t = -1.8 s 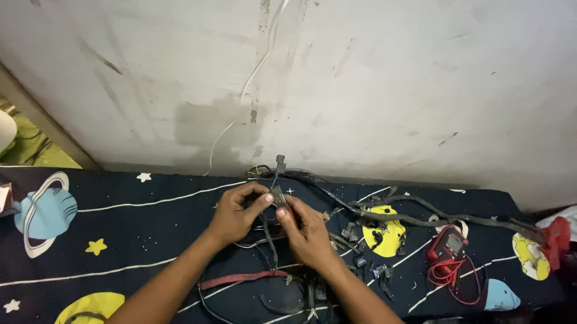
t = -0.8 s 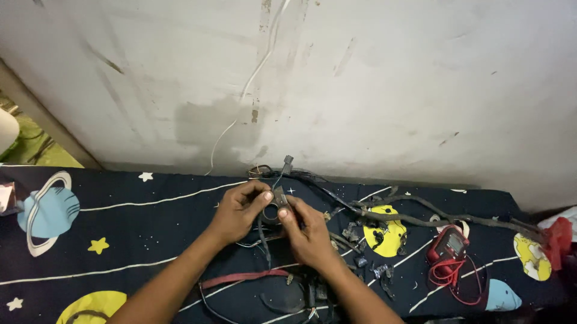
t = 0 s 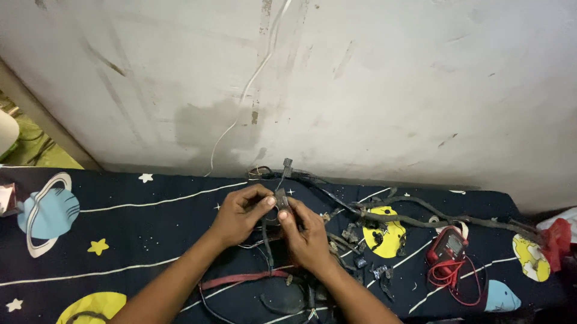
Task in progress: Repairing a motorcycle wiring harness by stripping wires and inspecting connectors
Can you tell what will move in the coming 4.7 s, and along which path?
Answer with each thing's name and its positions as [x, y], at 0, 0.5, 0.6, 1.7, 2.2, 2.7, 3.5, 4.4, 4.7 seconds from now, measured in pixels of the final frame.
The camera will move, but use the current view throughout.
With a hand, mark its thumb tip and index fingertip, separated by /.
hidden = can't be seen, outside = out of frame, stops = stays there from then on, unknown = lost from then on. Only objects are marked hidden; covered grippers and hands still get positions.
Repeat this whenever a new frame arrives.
left hand: [273, 200]/[276, 204] [270, 197]/[273, 200] [270, 197]/[273, 200] [271, 199]/[276, 200] [270, 197]/[272, 202] [272, 200]/[275, 202] [264, 190]/[266, 189] [265, 191]/[267, 178] [261, 188]/[261, 169]
right hand: [282, 213]/[278, 200] [282, 214]/[278, 200] [282, 214]/[278, 200] [282, 214]/[278, 201] [281, 215]/[281, 202] [281, 215]/[279, 202] [274, 218]/[272, 207] [274, 222]/[278, 211] [272, 218]/[274, 211]

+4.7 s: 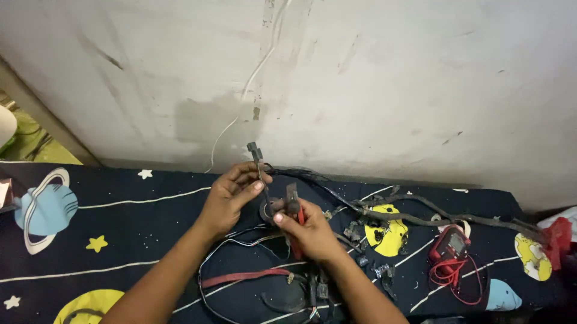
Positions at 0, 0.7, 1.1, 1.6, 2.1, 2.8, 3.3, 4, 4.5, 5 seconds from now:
red utility knife: [295, 217] [297, 217] [300, 213] [298, 216] [299, 215] [313, 207] [313, 204] [312, 203] [314, 202] [308, 207]
black wiring harness with connectors: [268, 200] [272, 203] [280, 200] [278, 202] [276, 201] [297, 201] [292, 194] [293, 197] [282, 190] [287, 196]
left hand: [263, 185]/[262, 166] [261, 186]/[257, 176] [261, 183]/[248, 160] [272, 194]/[269, 178] [257, 181]/[262, 173] [292, 226]/[291, 215] [283, 210]/[287, 204] [280, 208]/[288, 205] [272, 197]/[277, 194] [283, 205]/[289, 203]
right hand: [274, 216]/[275, 209] [280, 216]/[276, 209] [283, 212]/[280, 208] [281, 215]/[277, 211] [282, 213]/[279, 208] [306, 190]/[305, 188] [299, 191]/[304, 188] [297, 193]/[303, 195] [288, 199]/[301, 193] [286, 203]/[289, 196]

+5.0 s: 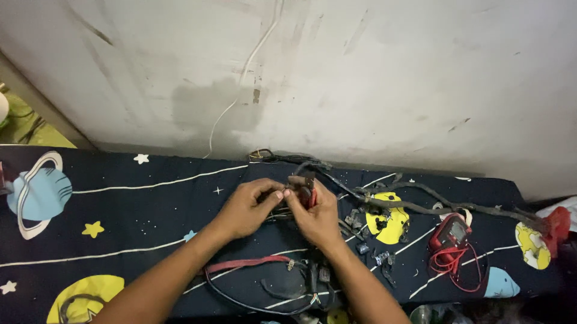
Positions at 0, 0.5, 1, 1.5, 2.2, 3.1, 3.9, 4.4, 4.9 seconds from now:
red utility knife: [309, 195] [312, 194] [314, 194] [298, 192] [302, 191] [303, 190] [304, 190] [304, 194] [322, 186]
black wiring harness with connectors: [288, 184] [291, 183] [278, 175] [277, 173] [283, 175] [284, 174] stops
left hand: [283, 193]/[289, 191] [283, 197]/[288, 192] [273, 184]/[278, 178] [273, 181]/[277, 174] [281, 190]/[283, 177] [283, 188]/[282, 178] [284, 190]/[286, 176] [281, 192]/[288, 176] [280, 187]/[285, 174]
right hand: [286, 191]/[289, 184] [290, 190]/[291, 187] [301, 196]/[299, 175] [289, 198]/[289, 180] [292, 193]/[293, 181] [290, 191]/[291, 180] [292, 191]/[296, 178] [290, 193]/[295, 180] [311, 183]/[316, 169]

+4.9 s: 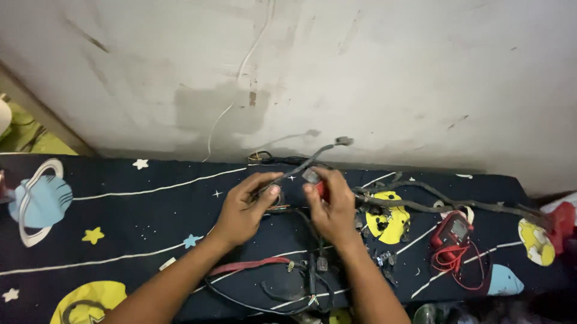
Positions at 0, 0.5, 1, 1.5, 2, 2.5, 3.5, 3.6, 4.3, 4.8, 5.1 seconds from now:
red utility knife: [319, 187] [329, 199] [335, 192] [335, 189] [309, 195] [300, 195] [306, 200] stops
black wiring harness with connectors: [285, 176] [303, 194] [302, 189] [305, 198] [280, 177] [282, 180] [284, 184] stops
left hand: [278, 189]/[282, 176] [295, 210]/[296, 203] [285, 199]/[294, 192] [293, 211]/[301, 203] [278, 186]/[284, 182] [282, 194]/[285, 184] [287, 201]/[285, 186] stops
right hand: [308, 184]/[313, 170] [316, 182]/[310, 185] [319, 175]/[317, 185] [317, 177]/[317, 190] [288, 196]/[311, 170] [288, 201]/[297, 179] [291, 204]/[290, 171] stops

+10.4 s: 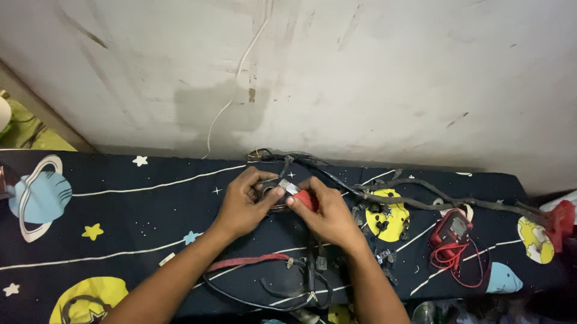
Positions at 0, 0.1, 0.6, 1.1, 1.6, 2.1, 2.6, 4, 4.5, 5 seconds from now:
left hand: [282, 192]/[277, 180] [283, 191]/[278, 180] [283, 192]/[280, 181] [282, 193]/[280, 183] [282, 194]/[280, 186] [279, 200]/[279, 190] [278, 194]/[277, 184] [281, 203]/[278, 184] stops

